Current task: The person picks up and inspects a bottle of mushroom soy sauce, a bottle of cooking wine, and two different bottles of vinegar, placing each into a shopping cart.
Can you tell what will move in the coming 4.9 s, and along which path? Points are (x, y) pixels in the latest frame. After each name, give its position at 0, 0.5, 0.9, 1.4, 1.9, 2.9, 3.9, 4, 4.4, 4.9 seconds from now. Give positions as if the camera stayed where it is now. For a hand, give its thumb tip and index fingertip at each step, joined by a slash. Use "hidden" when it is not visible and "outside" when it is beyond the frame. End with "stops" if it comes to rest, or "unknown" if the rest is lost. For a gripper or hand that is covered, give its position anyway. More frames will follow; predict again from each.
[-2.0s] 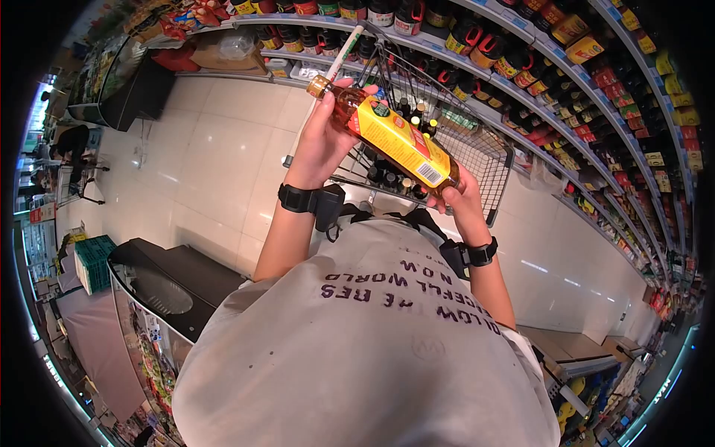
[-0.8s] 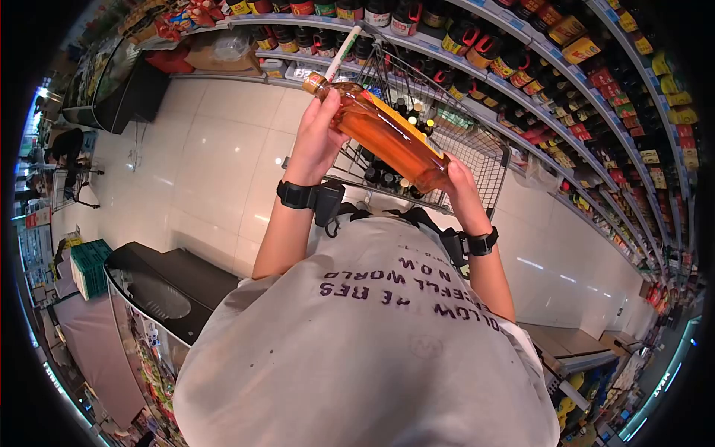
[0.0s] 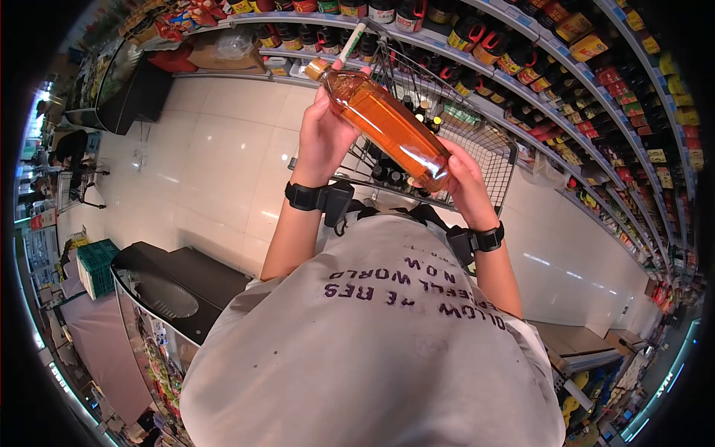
yellow-label cooking wine bottle: (385, 126) (402, 129) (437, 132) (485, 127) (478, 134) (444, 154) (439, 157) stops
left hand: (325, 91)/(345, 65) (370, 95)/(372, 85) (392, 91)/(395, 83) (457, 103)/(463, 87) (482, 132)/(477, 120) (451, 154)/(446, 146) (514, 105)/(511, 98) (562, 79)/(564, 74) (598, 54)/(595, 35) (600, 56)/(589, 28)
right hand: (455, 155)/(432, 140) (446, 182)/(440, 145) (495, 152)/(461, 151) (526, 139)/(496, 140) (482, 141)/(471, 141) (442, 161)/(440, 160) (543, 145)/(537, 139) (569, 115)/(566, 107) (588, 53)/(607, 57) (586, 52)/(598, 55)

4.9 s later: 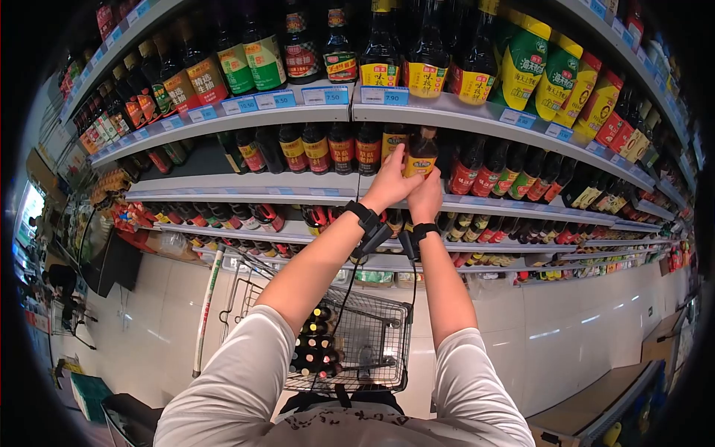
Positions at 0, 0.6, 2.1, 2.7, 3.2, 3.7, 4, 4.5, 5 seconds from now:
yellow-label cooking wine bottle: (421, 156) (336, 253) (313, 319) (290, 362) (291, 373) (293, 369) (286, 364) (289, 359) (294, 368)
left hand: (418, 178)/(398, 145) (285, 269)/(287, 239) (224, 369)/(259, 333) (226, 357)/(230, 331) (211, 377)/(225, 334) (214, 367)/(233, 327) (227, 375)/(233, 324) (223, 368)/(235, 324) (227, 370)/(239, 335)
right hand: (410, 179)/(430, 168) (335, 294)/(355, 254) (321, 400)/(323, 370) (331, 415)/(338, 375) (343, 429)/(344, 389) (343, 433)/(342, 380) (350, 426)/(331, 376) (326, 419)/(322, 377) (346, 425)/(332, 390)

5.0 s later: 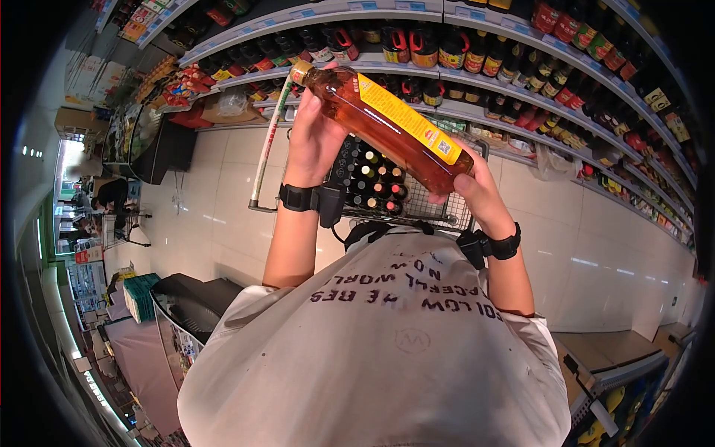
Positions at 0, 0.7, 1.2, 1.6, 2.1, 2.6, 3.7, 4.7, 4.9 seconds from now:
yellow-label cooking wine bottle: (387, 126) (381, 138) (373, 143) (371, 140) (361, 143) (369, 162) (387, 133) (422, 142) (415, 149)
left hand: (313, 93)/(333, 66) (309, 108)/(325, 90) (321, 105)/(329, 107) (318, 115)/(325, 102) (302, 128)/(307, 92) (291, 130)/(324, 102) (313, 98)/(324, 116) (421, 141)/(420, 132) (413, 149)/(413, 142)
right hand: (454, 177)/(432, 145) (461, 146)/(433, 156) (419, 180)/(417, 153) (423, 174)/(414, 156) (416, 194)/(412, 156) (439, 165)/(411, 172) (456, 127)/(432, 139) (423, 147)/(424, 145) (413, 153)/(412, 152)

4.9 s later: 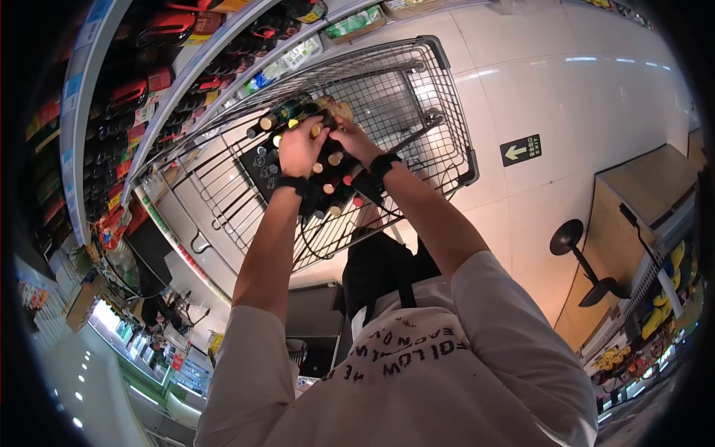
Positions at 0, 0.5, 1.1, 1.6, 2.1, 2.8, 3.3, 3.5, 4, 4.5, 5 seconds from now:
dark vinegar bottle with red label: hidden hidden hidden hidden hidden hidden hidden hidden (254, 390) (281, 399) (360, 433)
left hand: (328, 129)/(320, 117) (332, 135)/(327, 121) (326, 146)/(316, 123) unknown
right hand: (332, 132)/(331, 120) (335, 133)/(341, 121) (344, 142)/(343, 134) (401, 61)/(369, 32) unknown

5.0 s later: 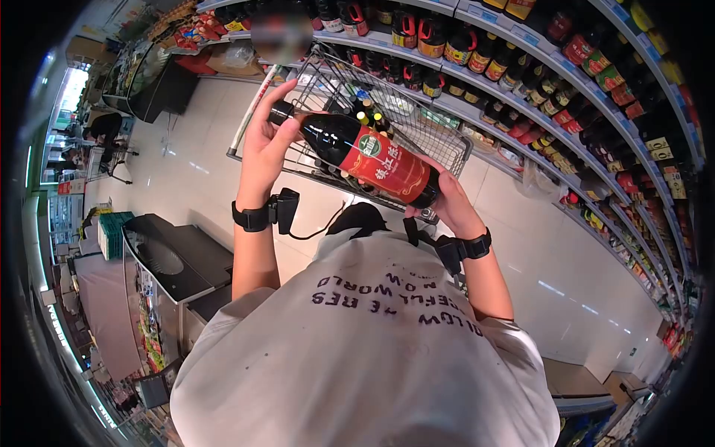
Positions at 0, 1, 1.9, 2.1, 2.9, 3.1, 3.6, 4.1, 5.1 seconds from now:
dark vinegar bottle with red label: (364, 155) (251, 128) (240, 109) (243, 108) (263, 96) (256, 92) (268, 90) (285, 96) (304, 104)
left hand: (296, 115)/(297, 83) (237, 88)/(251, 63) (232, 88)/(241, 58) (234, 86)/(240, 56) (257, 63)/(265, 58) (239, 61)/(258, 42) (264, 55)/(270, 51) (267, 65)/(278, 56) (291, 75)/(295, 72)
right hand: (440, 174)/(409, 159) (336, 164)/(348, 138) (311, 160)/(330, 112) (313, 160)/(332, 109) (319, 126)/(341, 103) (348, 113)/(329, 124) (329, 120)/(339, 108) (371, 108)/(337, 125) (359, 125)/(358, 122)

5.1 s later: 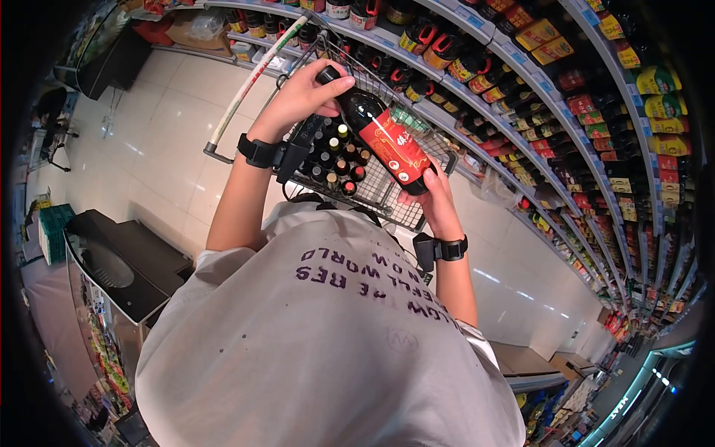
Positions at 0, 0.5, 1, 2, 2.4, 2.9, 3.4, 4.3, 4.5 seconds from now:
dark vinegar bottle with red label: (381, 132) (423, 120) (399, 123) (387, 135) (390, 134) (420, 162) stops
wire shopping cart: (351, 137) (351, 137) (351, 137) (351, 137) (351, 137) (355, 148) (361, 152) (385, 169) (392, 173)
left hand: (350, 81)/(347, 75) (420, 107)/(426, 95) (406, 125)/(408, 115) (389, 137)/(390, 128) (390, 138)/(391, 127) (333, 127)/(327, 120) (410, 169)/(419, 153) (421, 180)/(433, 158) (434, 183)/(441, 161)
right hand: (431, 167)/(409, 153) (448, 143)/(445, 131) (404, 135)/(406, 132) (387, 139)/(384, 136) (450, 181)/(459, 174) (430, 197)/(432, 200) (439, 201)/(438, 204) (461, 220)/(459, 220) (463, 224)/(463, 227)

